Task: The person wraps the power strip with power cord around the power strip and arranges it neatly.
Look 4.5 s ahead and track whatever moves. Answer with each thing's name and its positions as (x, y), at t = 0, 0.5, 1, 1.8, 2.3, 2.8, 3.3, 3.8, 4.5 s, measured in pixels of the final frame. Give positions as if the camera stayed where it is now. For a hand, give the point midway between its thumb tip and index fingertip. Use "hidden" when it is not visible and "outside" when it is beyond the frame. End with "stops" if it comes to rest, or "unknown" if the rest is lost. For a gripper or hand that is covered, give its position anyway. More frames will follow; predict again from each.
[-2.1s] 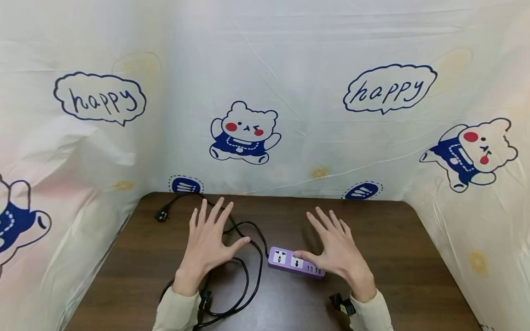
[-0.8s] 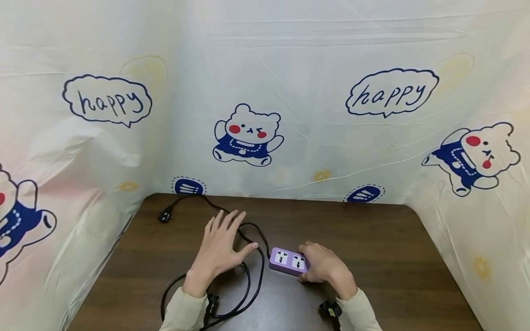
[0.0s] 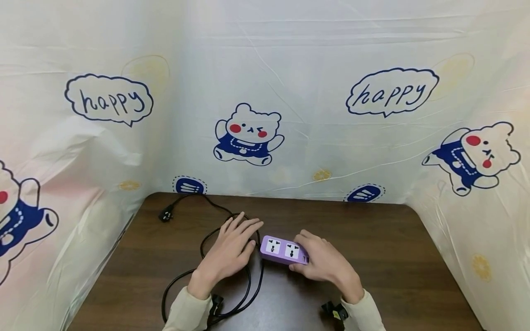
purple power strip with black cord: (289, 251) (291, 249) (300, 242) (294, 249) (286, 263) (284, 271) (279, 276) (279, 271) (284, 251)
left hand: (250, 233) (251, 236) (244, 229) (248, 237) (251, 241) (253, 237) (261, 229) (270, 236) (269, 246)
right hand: (283, 258) (285, 255) (295, 250) (289, 257) (280, 270) (277, 278) (272, 282) (271, 277) (272, 255)

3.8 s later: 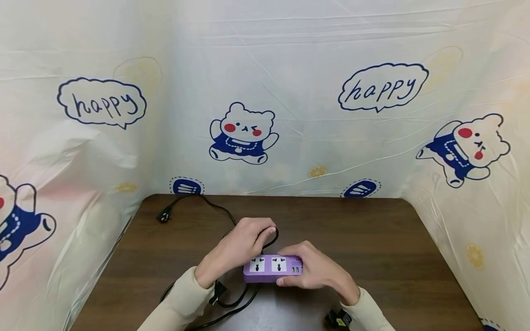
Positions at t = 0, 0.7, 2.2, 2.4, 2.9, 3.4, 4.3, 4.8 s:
purple power strip with black cord: (276, 268) (281, 248) (291, 228) (291, 229) (289, 227) (288, 229) (302, 222) (303, 224)
left hand: (267, 233) (266, 243) (263, 248) (261, 249) (251, 250) (250, 251) (256, 250) (255, 253)
right hand: (268, 274) (269, 252) (284, 234) (284, 235) (283, 235) (282, 235) (296, 229) (299, 231)

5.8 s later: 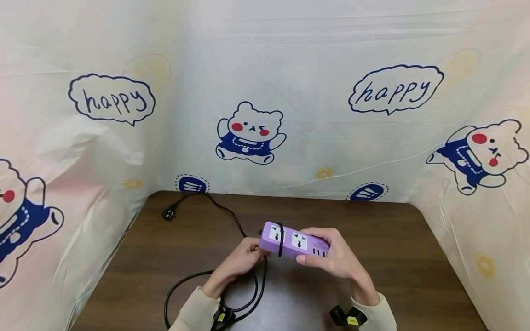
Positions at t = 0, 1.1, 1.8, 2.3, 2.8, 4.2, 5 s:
purple power strip with black cord: (295, 242) (280, 262) (278, 263) (274, 260) (276, 252) (300, 222) (303, 224)
left hand: (260, 253) (254, 239) (251, 240) (252, 245) (255, 246) (265, 250) (270, 254)
right hand: (290, 249) (274, 266) (271, 269) (271, 267) (274, 260) (295, 230) (297, 231)

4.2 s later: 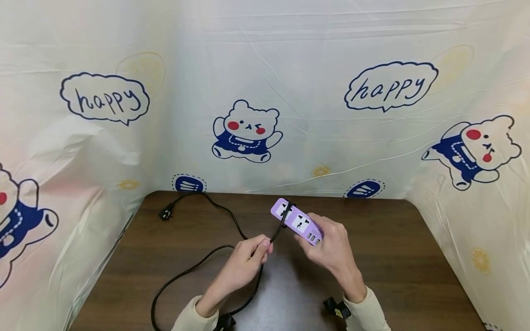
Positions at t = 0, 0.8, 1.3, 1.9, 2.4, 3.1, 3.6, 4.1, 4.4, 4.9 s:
purple power strip with black cord: (297, 221) (300, 222) (306, 221) (298, 227) (296, 232) (292, 238) (282, 249) (272, 255) stops
left hand: (263, 249) (268, 252) (267, 253) (262, 252) (255, 249) (256, 249) (253, 239) (250, 230) (252, 225) (256, 222)
right hand: (293, 228) (294, 230) (300, 228) (293, 234) (291, 239) (288, 245) (276, 256) (267, 264) stops

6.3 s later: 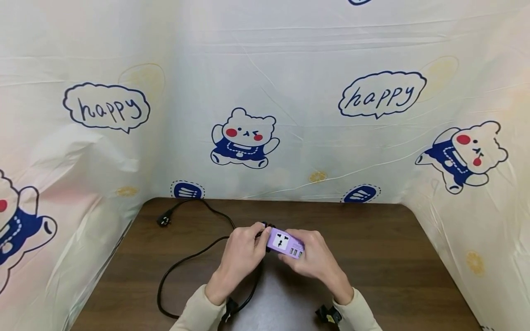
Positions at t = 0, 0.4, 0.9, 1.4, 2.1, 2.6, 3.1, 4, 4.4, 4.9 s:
purple power strip with black cord: (277, 239) (287, 231) (299, 223) (300, 222) (302, 222) (303, 224) (299, 230) (295, 235) (302, 230) (304, 231)
left hand: (261, 233) (257, 244) (259, 251) (266, 259) (276, 270) (276, 270) (275, 267) (273, 266) (263, 266) (263, 259)
right hand: (273, 247) (283, 238) (295, 230) (296, 229) (297, 230) (297, 232) (293, 238) (290, 242) (297, 237) (299, 239)

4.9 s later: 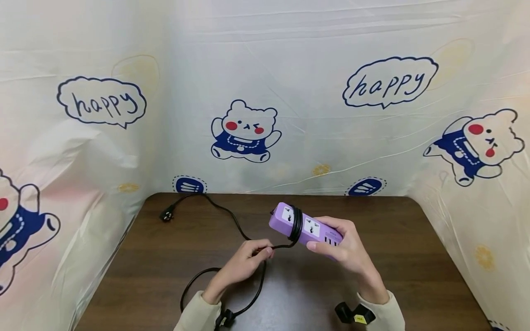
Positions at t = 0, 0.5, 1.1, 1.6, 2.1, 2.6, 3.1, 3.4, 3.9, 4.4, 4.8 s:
purple power strip with black cord: (306, 227) (292, 240) (285, 247) (285, 248) (278, 255) (277, 255) (280, 255) (278, 252) (279, 241) (282, 237) (283, 235)
left hand: (265, 255) (258, 250) (258, 242) (255, 230) (258, 222) (253, 216) (255, 218) (259, 222) (259, 237) (263, 243) (268, 242)
right hand: (302, 236) (287, 247) (281, 254) (281, 256) (274, 262) (272, 263) (275, 263) (274, 261) (277, 250) (278, 245) (279, 243)

